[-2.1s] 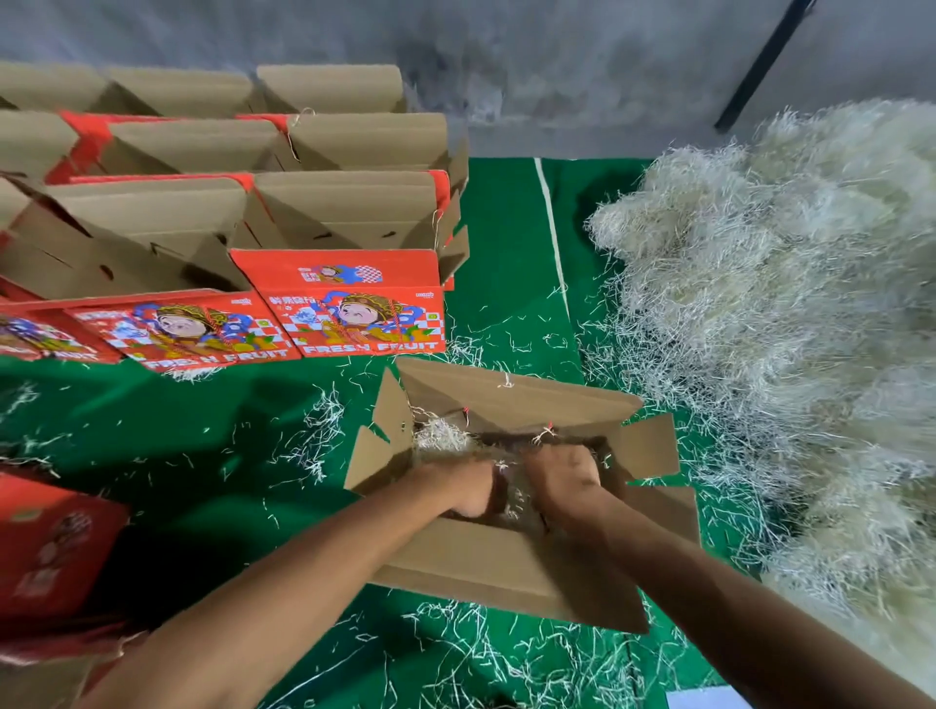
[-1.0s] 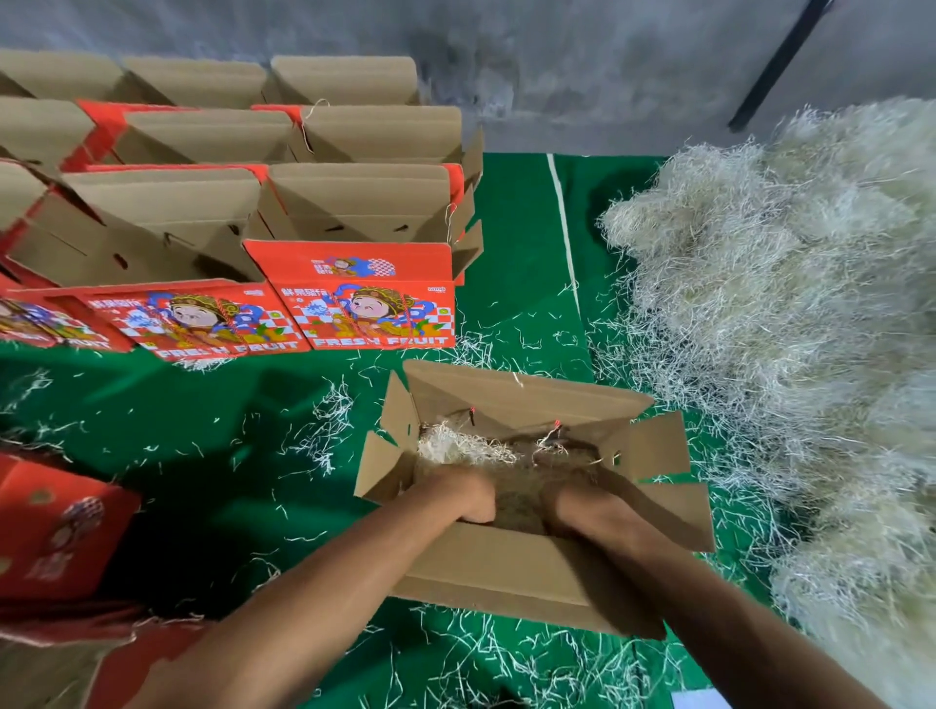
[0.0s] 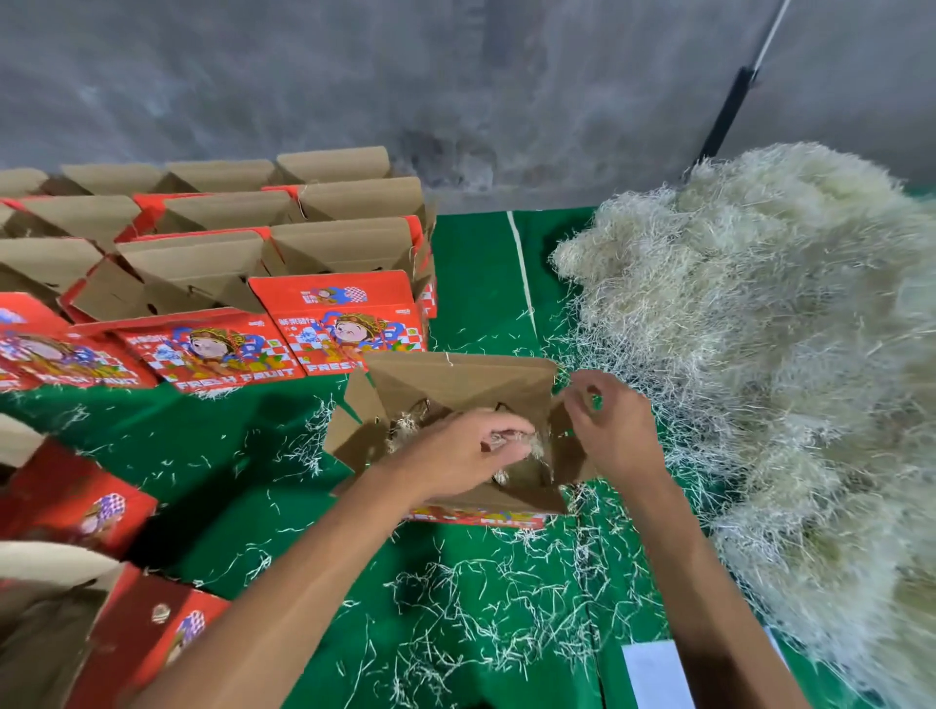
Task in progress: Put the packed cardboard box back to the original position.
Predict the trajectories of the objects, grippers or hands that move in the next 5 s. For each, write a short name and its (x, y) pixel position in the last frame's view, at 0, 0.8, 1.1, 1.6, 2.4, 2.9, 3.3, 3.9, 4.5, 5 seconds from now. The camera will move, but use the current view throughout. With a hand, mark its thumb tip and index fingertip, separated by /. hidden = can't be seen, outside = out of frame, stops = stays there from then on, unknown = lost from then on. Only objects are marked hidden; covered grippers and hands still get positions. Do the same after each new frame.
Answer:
red cardboard fruit box: (456, 446) (368, 464) (276, 484) (153, 518) (125, 511) stops
red cardboard fruit box: (344, 300) (344, 300) (344, 300) (344, 300) (344, 300) (353, 303) (419, 366) (454, 440) (450, 446) (445, 459)
clump of shredded paper filling: (461, 446) (374, 452) (295, 476) (172, 514) (142, 517) stops
left hand: (532, 449)/(536, 426) (358, 488)/(379, 490) (230, 522)/(262, 520) (71, 572)/(130, 551) (294, 314)/(296, 276) (352, 292)/(351, 299) (415, 350)/(405, 366) (520, 457)/(490, 496) (508, 487)/(492, 488) (561, 448)/(568, 435)
right hand: (569, 393)/(572, 378) (445, 421)/(462, 418) (360, 452)/(375, 482) (207, 503)/(228, 504) (335, 288)/(350, 242) (383, 252)/(396, 280) (467, 304)/(478, 301) (538, 396)/(553, 386) (536, 419)/(537, 441) (581, 411)/(587, 437)

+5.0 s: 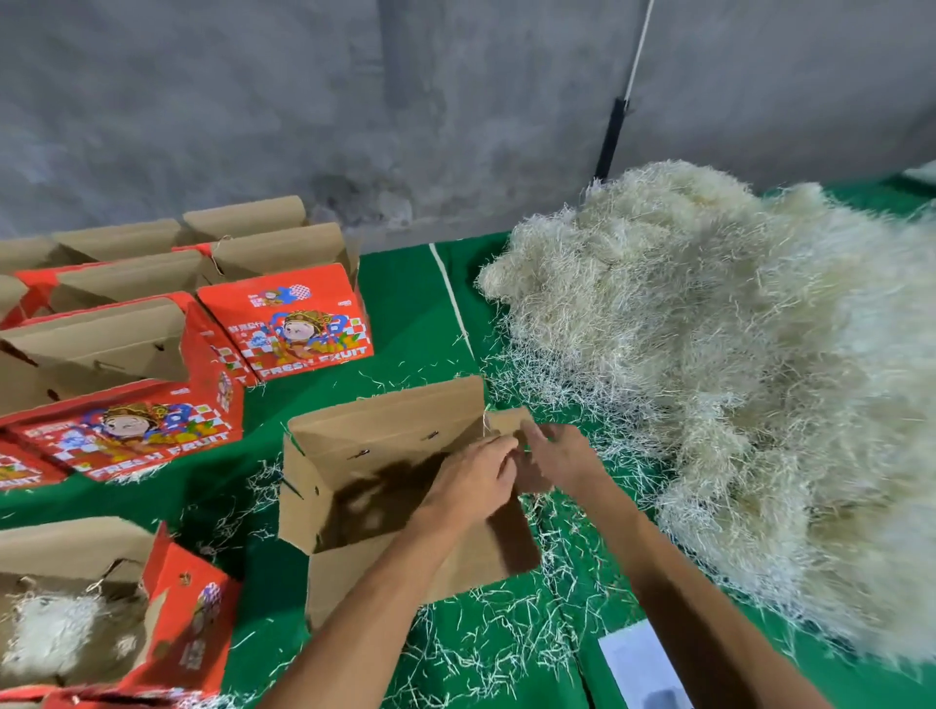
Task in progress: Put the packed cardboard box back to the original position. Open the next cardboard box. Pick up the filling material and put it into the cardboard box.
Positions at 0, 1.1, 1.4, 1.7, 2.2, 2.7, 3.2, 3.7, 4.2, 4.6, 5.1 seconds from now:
red cardboard fruit box: (402, 494) (422, 501) stops
clump of shredded paper filling: hidden (723, 461) (684, 419) (655, 387) (475, 396) (381, 405) (388, 408) (386, 416) (383, 417) (389, 429) (398, 432)
left hand: (510, 460)/(514, 447) (707, 464)/(704, 474) (648, 393)/(629, 399) (632, 346)/(614, 331) (427, 392)/(429, 379) (322, 385)/(338, 384) (285, 382)/(300, 419) (352, 386)/(353, 383) (306, 379)/(324, 395) (284, 383)/(322, 409) (272, 413)/(280, 423)
right hand: (523, 422)/(533, 446) (716, 454)/(691, 484) (686, 436)/(670, 429) (680, 427)/(658, 416) (488, 374)/(504, 397) (408, 383)/(395, 403) (472, 388)/(475, 371) (399, 393)/(397, 397) (438, 393)/(426, 380) (467, 350)/(463, 380) (486, 343)/(480, 386)

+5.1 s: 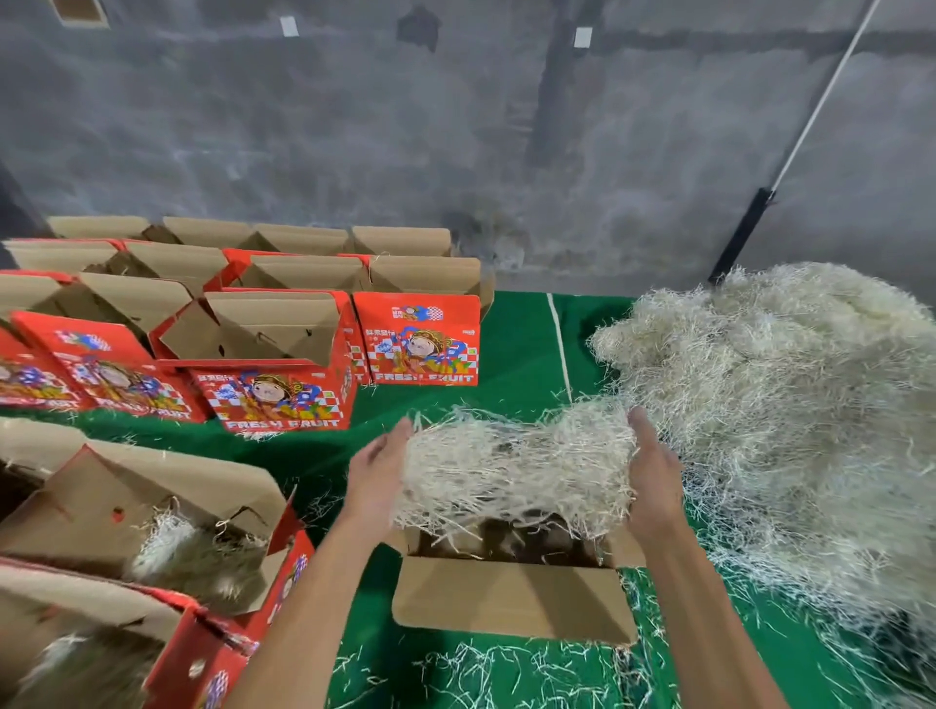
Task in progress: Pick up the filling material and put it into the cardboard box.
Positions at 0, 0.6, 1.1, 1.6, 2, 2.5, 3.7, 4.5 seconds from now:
clump of shredded paper filling: (519, 471) (522, 479) (525, 498) (524, 530) (511, 546) (512, 572) (512, 555) (103, 436)
left hand: (413, 420)/(412, 431) (445, 426)/(423, 434) (456, 457)/(443, 458) (494, 497)/(501, 480) (482, 549)/(493, 536) (466, 553)/(476, 523) (459, 560)/(453, 552) (592, 599)/(573, 581)
right hand: (628, 409)/(607, 448) (639, 410)/(625, 416) (589, 455)/(600, 455) (546, 488)/(545, 497) (537, 555)/(533, 545) (527, 581)/(525, 522) (543, 556)/(546, 556) (562, 417)/(554, 395)

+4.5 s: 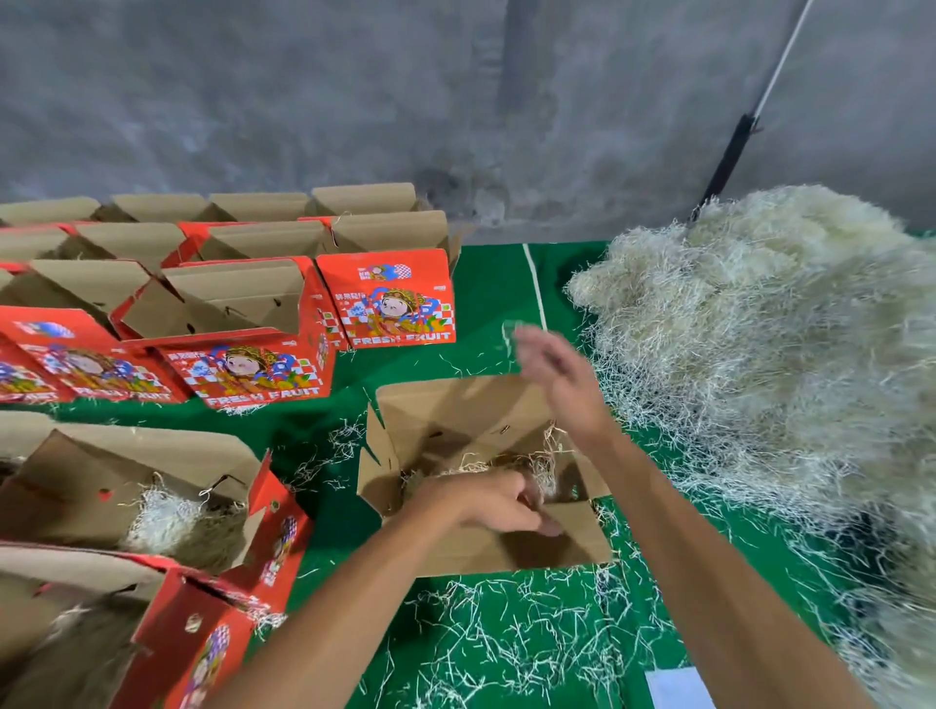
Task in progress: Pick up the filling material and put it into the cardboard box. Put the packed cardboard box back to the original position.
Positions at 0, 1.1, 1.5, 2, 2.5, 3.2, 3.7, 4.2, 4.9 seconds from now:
red cardboard fruit box: (480, 475) (464, 449) (392, 429) (278, 425) (168, 416) (109, 405) stops
red cardboard fruit box: (237, 333) (237, 333) (237, 333) (237, 333) (237, 333) (237, 333) (238, 331) (351, 384) (482, 439)
left hand: (559, 527)/(544, 513) (526, 476)/(544, 476) (429, 460)/(459, 458) (269, 429)/(283, 438) (158, 413)/(173, 417) (172, 338)/(175, 339) (251, 355)/(271, 342) (353, 385)/(371, 391) (590, 491)/(572, 506)
right hand: (520, 356)/(512, 337) (583, 428)/(583, 430) (483, 414)/(482, 426) (316, 398)/(322, 414) (216, 390)/(220, 403) (202, 308)/(185, 307) (316, 310)/(329, 308) (402, 351)/(402, 359) (602, 395)/(600, 400)

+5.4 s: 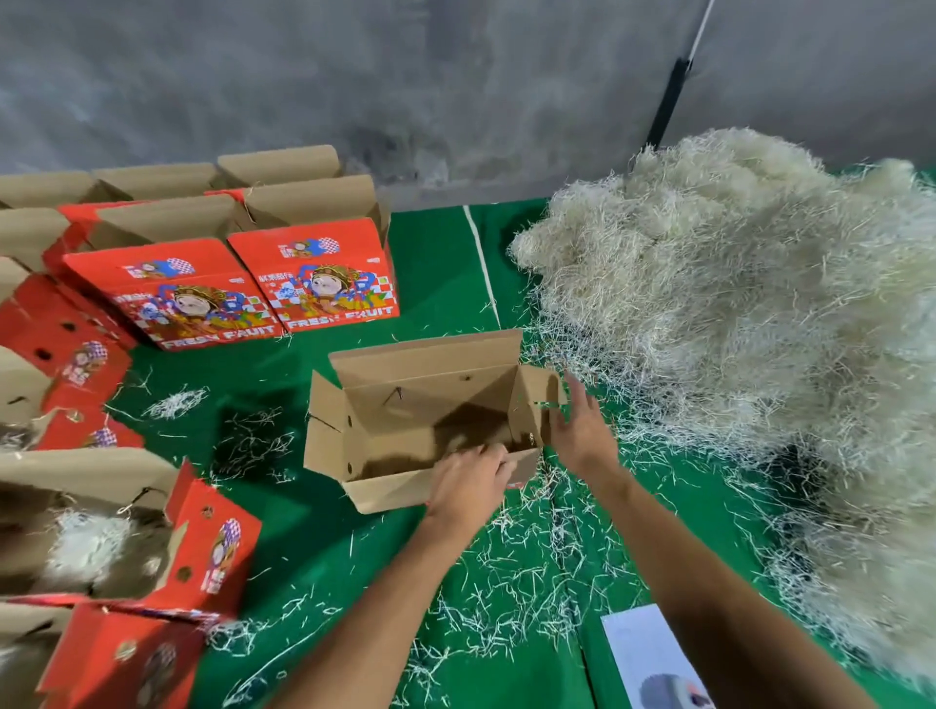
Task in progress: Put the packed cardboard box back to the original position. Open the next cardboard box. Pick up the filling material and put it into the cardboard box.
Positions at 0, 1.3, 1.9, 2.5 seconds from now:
red cardboard fruit box: (431, 424) (394, 421) stops
clump of shredded paper filling: hidden (905, 574) (766, 422) (603, 372)
left hand: (509, 460)/(502, 460) (851, 553)/(852, 533) (707, 397)/(682, 382) (627, 284)/(591, 297)
right hand: (554, 402)/(563, 376) (841, 550)/(863, 595) (768, 442)/(776, 426) (671, 324)/(654, 329)

